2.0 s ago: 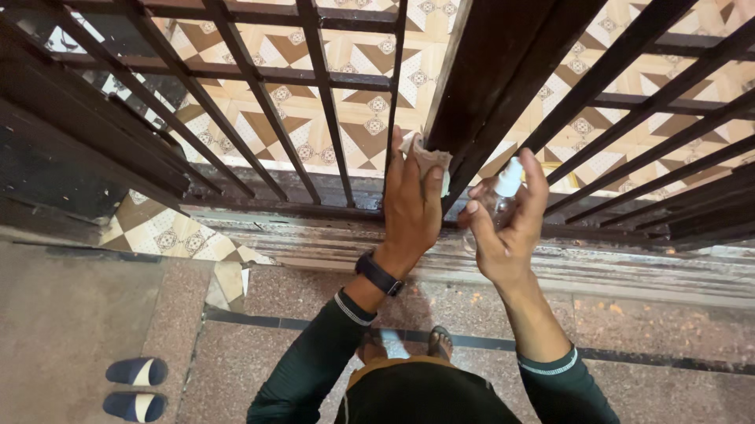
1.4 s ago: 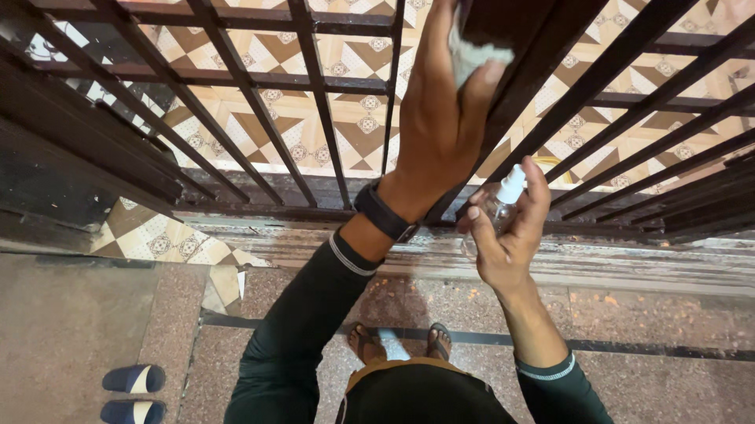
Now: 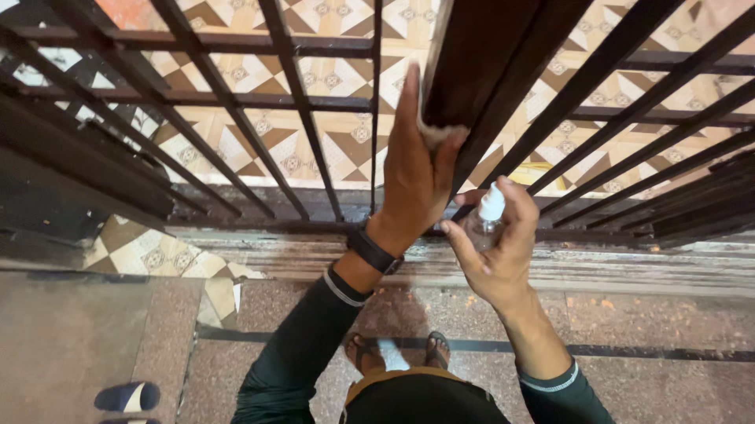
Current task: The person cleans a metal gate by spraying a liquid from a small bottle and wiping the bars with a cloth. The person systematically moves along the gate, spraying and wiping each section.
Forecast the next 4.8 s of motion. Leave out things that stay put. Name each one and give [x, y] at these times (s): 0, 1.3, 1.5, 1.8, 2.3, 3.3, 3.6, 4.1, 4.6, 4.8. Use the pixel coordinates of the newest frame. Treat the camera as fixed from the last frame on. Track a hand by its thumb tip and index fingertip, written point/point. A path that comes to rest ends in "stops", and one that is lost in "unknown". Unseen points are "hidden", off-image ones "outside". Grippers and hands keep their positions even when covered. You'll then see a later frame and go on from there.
small clear spray bottle with white nozzle: [484, 225] [480, 211] [475, 212] [477, 207] [459, 204] [461, 212] [439, 221] [443, 236] [498, 232] [502, 231]
small whitish wiping cloth: [436, 134] [441, 99] [452, 85] [432, 132] [409, 183] [410, 184] [403, 219] [410, 196] [449, 95] [431, 157]
left hand: [456, 131]/[409, 77] [465, 104]/[416, 29] [472, 97]/[422, 15] [449, 136]/[407, 69] [426, 191]/[393, 146] [421, 186]/[400, 138] [411, 224]/[389, 182] [422, 197]/[394, 153] [455, 98]/[414, 25] [441, 153]/[403, 98]
right hand: [445, 223]/[502, 180] [442, 207]/[499, 157] [442, 208]/[495, 164] [442, 198]/[496, 154] [428, 194]/[481, 155] [434, 196]/[466, 173] [416, 212]/[436, 190] [416, 226]/[450, 204] [477, 209]/[516, 194] [484, 207]/[514, 196]

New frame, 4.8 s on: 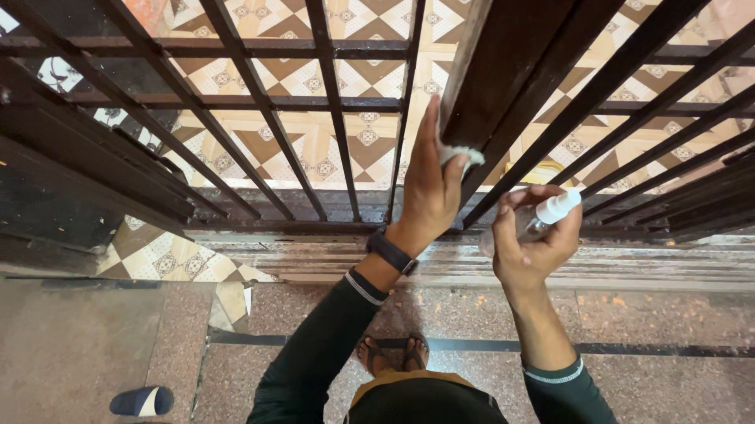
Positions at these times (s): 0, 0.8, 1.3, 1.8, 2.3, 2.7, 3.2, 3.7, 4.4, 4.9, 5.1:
small clear spray bottle with white nozzle: [527, 224] [503, 211] [522, 202] [508, 212] [514, 216] [515, 213] [511, 213] [509, 217] [507, 216] [509, 214] [503, 215]
small whitish wiping cloth: [457, 153] [445, 174] [479, 97] [429, 205] [428, 207] [486, 80] [459, 149] [423, 215] [468, 107] [451, 152] [434, 186]
left hand: [466, 149]/[429, 96] [456, 175]/[425, 130] [501, 102]/[448, 39] [439, 208]/[412, 170] [440, 207]/[411, 169] [504, 82]/[453, 18] [471, 149]/[432, 97] [432, 217]/[407, 186] [490, 107]/[442, 46] [468, 151]/[431, 102] [446, 184]/[418, 148]
right hand: [508, 201]/[538, 190] [476, 195]/[500, 193] [494, 183]/[517, 185] [482, 193]/[502, 195] [489, 197]/[508, 197] [487, 196]/[509, 196] [484, 196]/[504, 195] [482, 198]/[502, 198] [481, 198]/[502, 198] [484, 197]/[505, 198] [477, 199]/[497, 198]

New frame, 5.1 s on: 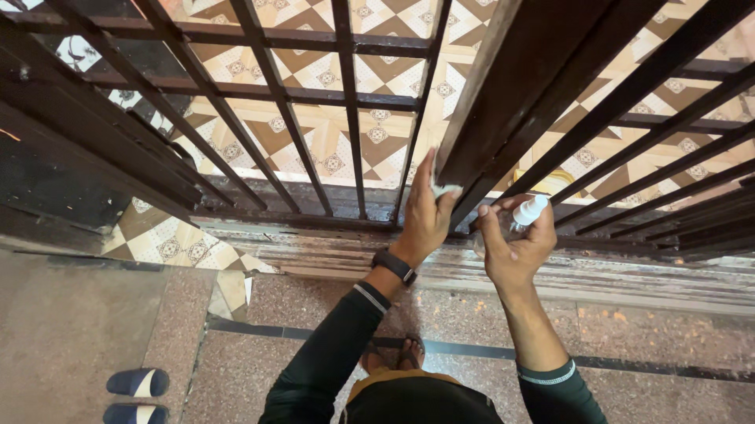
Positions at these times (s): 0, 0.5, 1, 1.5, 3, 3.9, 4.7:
small clear spray bottle with white nozzle: [511, 223] [491, 226] [494, 232] [485, 234] [454, 198] [404, 242] [425, 157]
small whitish wiping cloth: [442, 188] [408, 231] [420, 135] [422, 143] [354, 187] stops
left hand: [455, 187]/[429, 149] [411, 231]/[405, 211] [432, 128]/[411, 96] [417, 154]/[410, 132] [352, 197]/[352, 168] [351, 200]/[355, 175] [347, 192]/[358, 161]
right hand: [485, 204]/[506, 205] [468, 207]/[488, 206] [471, 214]/[491, 215] [461, 218]/[480, 218] [418, 189]/[456, 145] [390, 245]/[408, 218] [390, 128]/[438, 94]

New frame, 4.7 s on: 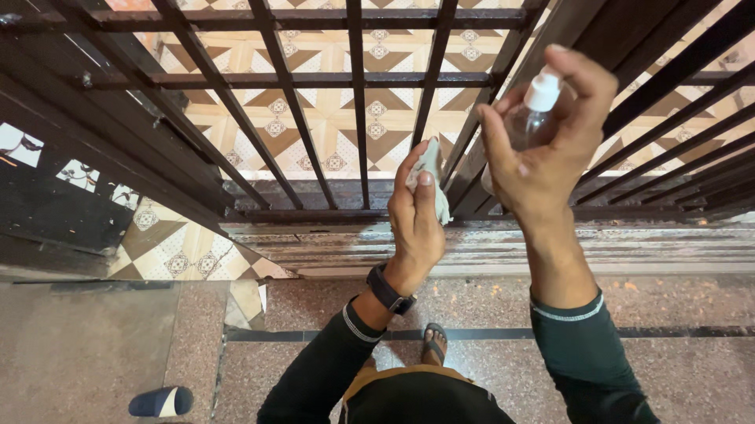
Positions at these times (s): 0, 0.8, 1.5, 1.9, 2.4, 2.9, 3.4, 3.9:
small clear spray bottle with white nozzle: [527, 127] [489, 204] [480, 212] [473, 226] [470, 225] [471, 219] [482, 213] [481, 216]
small whitish wiping cloth: [428, 174] [505, 40] [528, 66] [508, 61] [504, 81] outside [547, 10] [542, 29]
left hand: [424, 175]/[426, 144] [520, 60]/[526, 2] [511, 85]/[499, 38] [524, 77]/[497, 33] [505, 103]/[500, 57] outside outside [525, 50]/outside
right hand: [480, 103]/[554, 60] [464, 190]/[514, 148] [444, 204]/[489, 161] [450, 207]/[479, 174] [440, 210]/[474, 175] [453, 210]/[480, 169] [460, 207]/[496, 165] [460, 208]/[495, 169]

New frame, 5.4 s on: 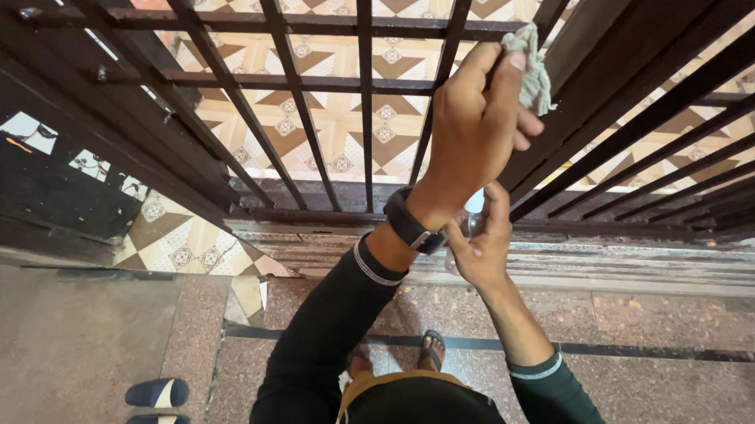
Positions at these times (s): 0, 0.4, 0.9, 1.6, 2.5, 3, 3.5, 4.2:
small clear spray bottle with white nozzle: [467, 224] [464, 240] [492, 219] [538, 199] [491, 223] [466, 228] [452, 237] [507, 242]
small whitish wiping cloth: [530, 67] [522, 67] [491, 108] [469, 155] [483, 139] [477, 143] [473, 151] [448, 194]
left hand: [519, 63]/[526, 78] [530, 84]/[512, 43] [486, 144]/[502, 115] [471, 167]/[466, 132] [484, 146]/[480, 107] [479, 153]/[474, 116] [474, 161]/[470, 128] [451, 202]/[446, 182]
right hand: [449, 216]/[479, 179] [444, 213]/[473, 182] [475, 207]/[516, 174] [510, 179]/[566, 144] [466, 211]/[503, 177] [446, 218]/[469, 195] [437, 236]/[454, 210] [491, 224]/[538, 197]

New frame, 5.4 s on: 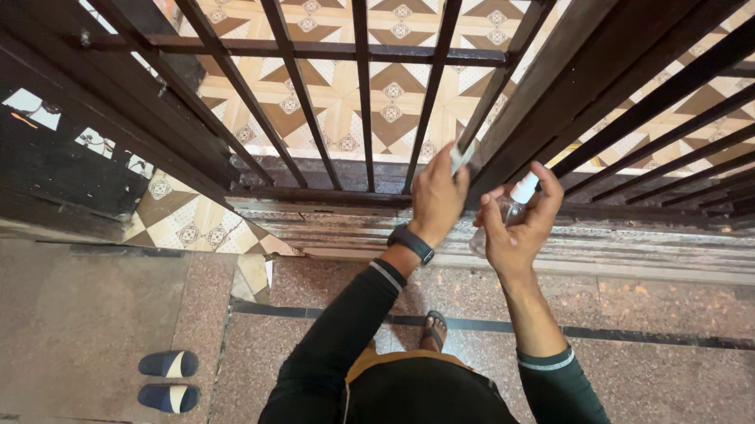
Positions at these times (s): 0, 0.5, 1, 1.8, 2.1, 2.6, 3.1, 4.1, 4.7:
small whitish wiping cloth: [460, 158] [427, 217] [447, 215] [436, 204] [438, 198] [439, 221] [463, 185] [446, 198] [446, 181]
left hand: [462, 164]/[453, 137] [432, 229]/[424, 208] [448, 225]/[442, 200] [443, 205]/[444, 197] [445, 195]/[442, 184] [444, 230]/[440, 211] [464, 200]/[465, 189] [441, 230]/[450, 179] [444, 216]/[446, 171]

